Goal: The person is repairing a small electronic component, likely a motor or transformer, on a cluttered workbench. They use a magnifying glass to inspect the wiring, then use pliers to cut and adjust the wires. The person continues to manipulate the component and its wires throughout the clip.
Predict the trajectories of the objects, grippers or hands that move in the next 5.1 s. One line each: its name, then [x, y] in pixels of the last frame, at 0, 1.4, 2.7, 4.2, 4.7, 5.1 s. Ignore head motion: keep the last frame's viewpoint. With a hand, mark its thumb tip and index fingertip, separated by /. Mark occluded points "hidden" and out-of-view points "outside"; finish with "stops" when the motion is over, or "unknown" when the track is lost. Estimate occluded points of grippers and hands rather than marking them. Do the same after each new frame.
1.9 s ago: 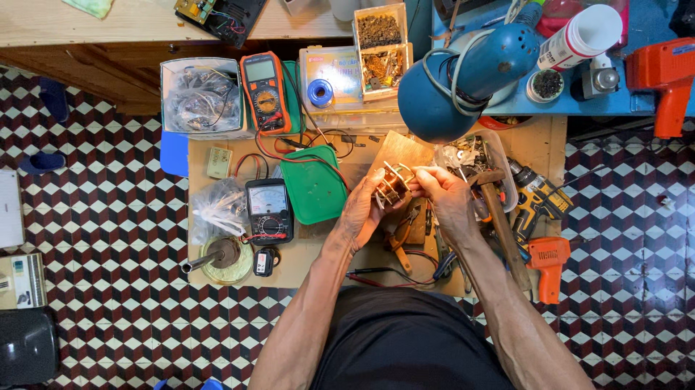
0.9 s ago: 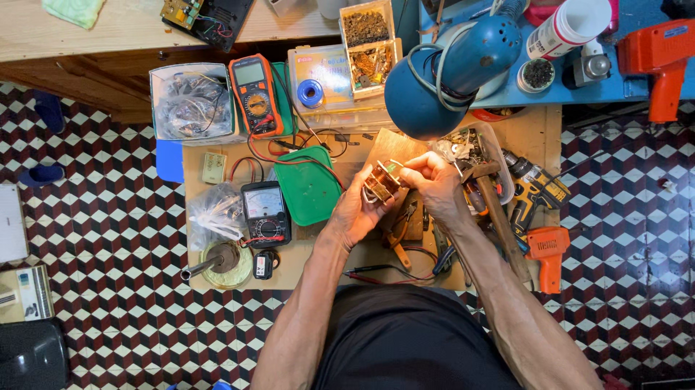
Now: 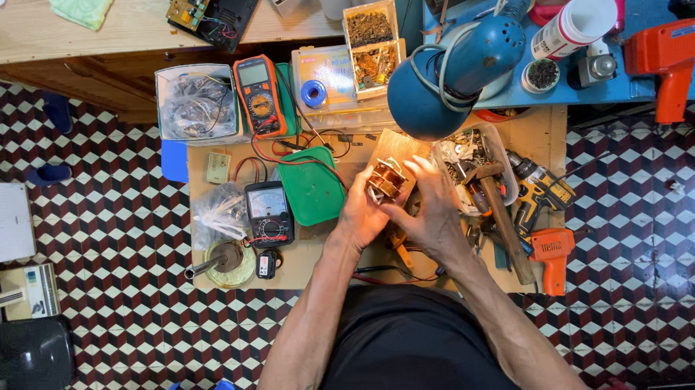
small copper-wound transformer: [387, 181] [379, 207] hidden hidden hidden hidden
left hand: [368, 165]/[389, 164] [377, 200]/[388, 179] [422, 176]/[418, 170] [415, 172]/[411, 172] [414, 175]/[409, 175] [418, 176]/[411, 166]
right hand: [388, 206]/[411, 163] [434, 176]/[433, 176] [444, 145]/[441, 153] [488, 120]/[482, 123] [445, 148]/[439, 154] [456, 143]/[450, 149]

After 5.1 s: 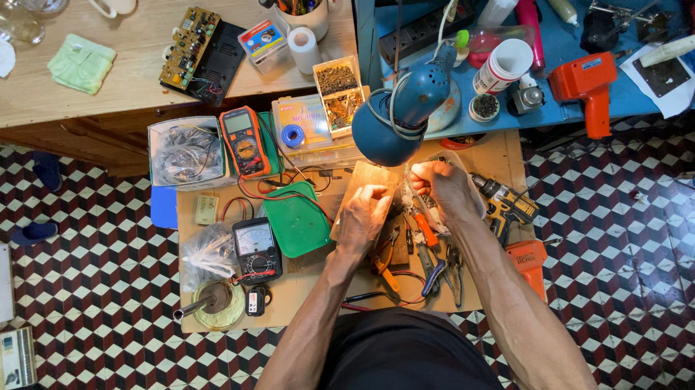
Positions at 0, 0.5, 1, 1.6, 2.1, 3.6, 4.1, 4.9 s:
left hand: [388, 196]/[382, 188] [389, 184]/[386, 182] [385, 188]/[384, 185] [361, 196]/[361, 196] [367, 191]/[368, 187] [380, 179]/[389, 183] [380, 178]/[388, 184] [383, 182]/[388, 189]
right hand: [419, 166]/[415, 172] [402, 175]/[399, 181] [459, 150]/[450, 154] [544, 59]/[554, 57] [593, 43]/[589, 46] [392, 167]/[389, 168] [388, 170]/[386, 169] [386, 173]/[386, 178]

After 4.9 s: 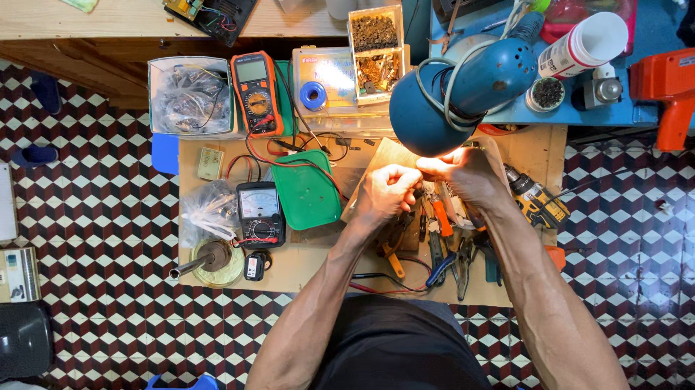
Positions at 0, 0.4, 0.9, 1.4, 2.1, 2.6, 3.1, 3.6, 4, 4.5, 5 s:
right hand: [422, 165]/[419, 169] [423, 159]/[421, 153] [419, 162]/[416, 159] [423, 163]/[420, 157] [439, 158]/[426, 164] [434, 157]/[433, 164] [434, 160]/[424, 162] [421, 165]/[416, 171] [422, 165]/[417, 169] [427, 159]/[421, 163] [427, 157]/[421, 161]

